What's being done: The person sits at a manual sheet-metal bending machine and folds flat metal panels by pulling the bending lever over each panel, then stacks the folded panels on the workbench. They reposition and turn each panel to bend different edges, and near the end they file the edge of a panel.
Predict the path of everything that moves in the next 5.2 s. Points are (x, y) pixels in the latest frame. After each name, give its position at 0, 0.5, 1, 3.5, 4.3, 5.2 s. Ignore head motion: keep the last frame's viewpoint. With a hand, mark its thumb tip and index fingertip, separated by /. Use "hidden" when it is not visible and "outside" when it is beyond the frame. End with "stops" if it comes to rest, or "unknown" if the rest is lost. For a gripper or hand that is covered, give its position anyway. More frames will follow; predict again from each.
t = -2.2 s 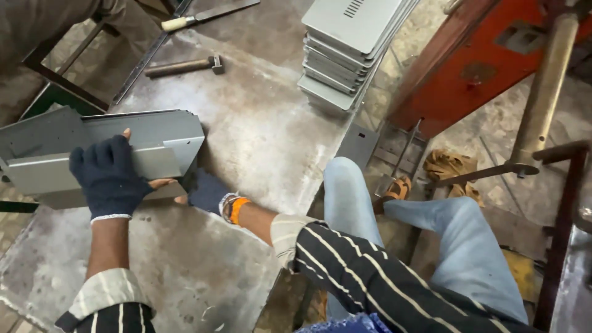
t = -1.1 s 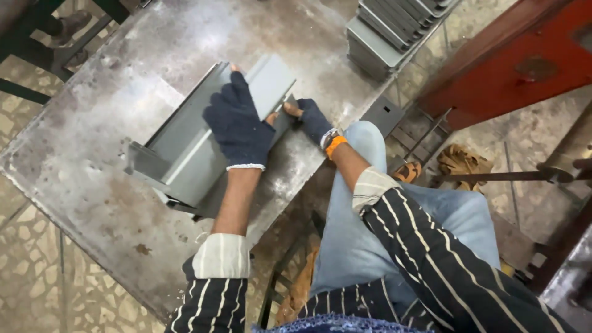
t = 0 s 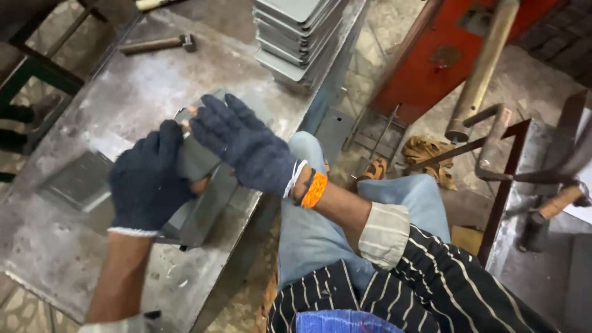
large folded grey panel with holes: (171, 166) (362, 166) outside (563, 174) (553, 176) (584, 149)
small grey vented end panel: (291, 7) (291, 7) (291, 7) (389, 163) (421, 168) (465, 145)
left hand: (209, 177)/(177, 127) (350, 179)/(377, 164) outside (380, 169)/(416, 166) (416, 147)/(428, 158) (485, 224)/(454, 129)
right hand: (224, 167)/(185, 121) (383, 214)/(455, 152) outside (485, 231)/(488, 215) (484, 231)/(486, 214) (505, 209)/(524, 192)

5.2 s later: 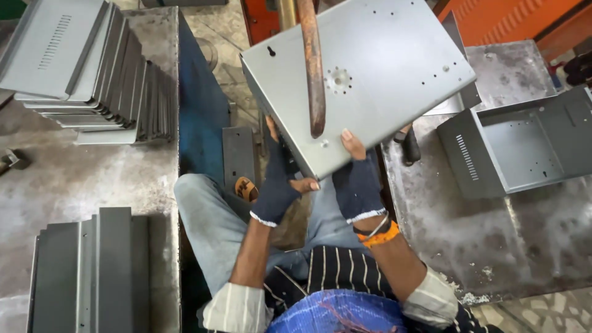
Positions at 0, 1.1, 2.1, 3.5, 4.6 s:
large folded grey panel with holes: (356, 83) (368, 62) (348, 98) (364, 72) (334, 74)
small grey vented end panel: (278, 130) (281, 100) (330, 177) (358, 148) (329, 159)
left hand: (322, 187)/(267, 118) (317, 165)/(277, 97) (266, 149)/(282, 127) (288, 136)/(296, 120) (267, 151)/(263, 131)
right hand: (343, 158)/(348, 137) (349, 123)/(342, 115) (405, 129)/(386, 118) (423, 98)/(402, 93) (401, 107)/(390, 103)

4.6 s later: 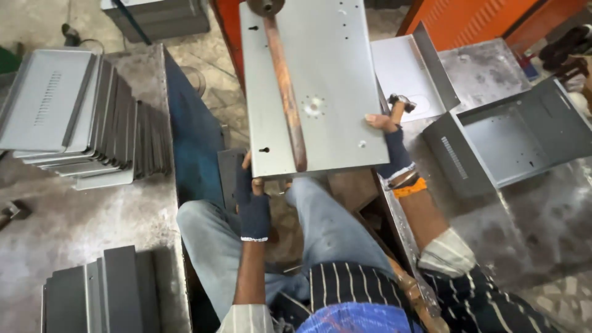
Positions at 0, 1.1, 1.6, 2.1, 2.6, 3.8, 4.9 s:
large folded grey panel with holes: (313, 93) (270, 85) (323, 116) (320, 141) (311, 138) (305, 133) (331, 135)
small grey vented end panel: (319, 172) (264, 170) (287, 183) (291, 199) (287, 202) (291, 198) (280, 182)
ball-peen hammer with wooden handle: (397, 111) (397, 111) (397, 111) (410, 114) (390, 203) (352, 237) (404, 112)
left hand: (258, 171)/(253, 153) (213, 171)/(220, 177) (274, 167)/(255, 150) (291, 183)/(261, 168) (284, 182)/(264, 175) (286, 176)/(248, 166) (273, 169)/(237, 150)
right hand: (381, 115)/(370, 112) (334, 121)/(324, 116) (345, 144)/(340, 141) (390, 130)/(417, 115) (363, 201)/(370, 173) (344, 187)/(342, 178) (393, 119)/(403, 110)

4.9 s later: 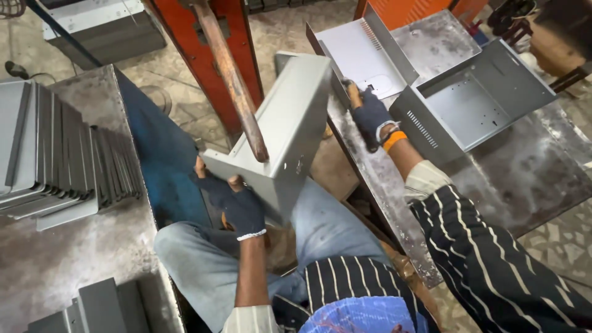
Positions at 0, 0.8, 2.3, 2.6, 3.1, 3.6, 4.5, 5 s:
large folded grey panel with holes: (287, 130) (297, 147) (320, 92) (311, 94) (322, 119) (285, 248) (159, 161) (163, 158)
small grey vented end panel: (245, 185) (237, 171) (244, 145) (244, 155) (249, 181) (266, 202) (278, 150) (275, 148)
ball-peen hammer with wooden handle: (354, 95) hidden (356, 112) stops
left hand: (234, 173)/(196, 161) (232, 159)/(214, 127) (250, 146)/(229, 117) (216, 146)/(224, 116) (186, 172)/(222, 143) (201, 202)/(214, 204) (227, 136)/(224, 135) (227, 131)/(221, 134)
right hand: (352, 105)/(361, 94) (262, 118)/(281, 126) (267, 102)/(285, 103) (262, 106)/(272, 102) (261, 127)/(285, 133) (318, 149)/(301, 142) (270, 164)/(269, 121) (269, 163)/(270, 118)

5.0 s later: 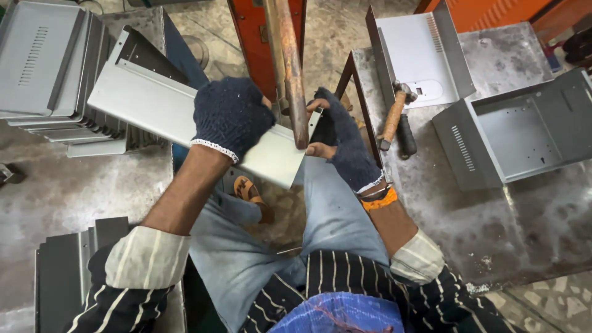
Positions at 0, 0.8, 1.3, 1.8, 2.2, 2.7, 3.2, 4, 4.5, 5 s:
large folded grey panel with holes: (199, 120) (203, 113) (207, 110) (204, 119) (207, 170) (300, 235) (571, 117) (554, 140) stops
small grey vented end panel: (313, 139) (311, 125) (316, 118) (315, 134) (323, 178) (418, 224) outside outside stops
flat file with black handle: (403, 131) (403, 131) (403, 131) (403, 131) (403, 131) (403, 131) (403, 131) (408, 130) (412, 129) (407, 100)
left hand: (268, 109)/(262, 110) (272, 87)/(259, 88) (275, 91)/(267, 88) (277, 106)/(265, 106) (281, 152)/(271, 152) (403, 207)/(371, 224) outside (495, 159)/(486, 164) (432, 181)/(423, 184) (270, 148)/(277, 156)
right hand: (302, 153)/(315, 106) (316, 112)/(310, 83) (320, 115)/(317, 90) (316, 138)/(315, 111) (327, 186)/(338, 125) (423, 147)/(401, 163) outside (407, 138)/(433, 117) (425, 140)/(434, 122) (407, 147)/(403, 144)

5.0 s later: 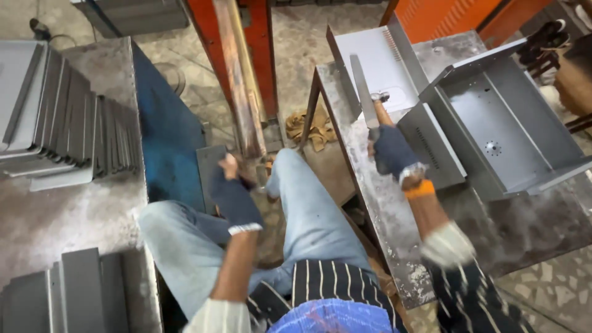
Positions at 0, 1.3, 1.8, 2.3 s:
flat file with black handle: (367, 104) (283, 192) (285, 193) (269, 194)
left hand: (234, 159)/(242, 166) (239, 87)/(252, 78) (234, 105)/(256, 99) (233, 104)/(251, 97)
right hand: (371, 148)/(368, 145) (280, 206)/(274, 224) (287, 223)/(284, 243) (271, 224)/(269, 241)

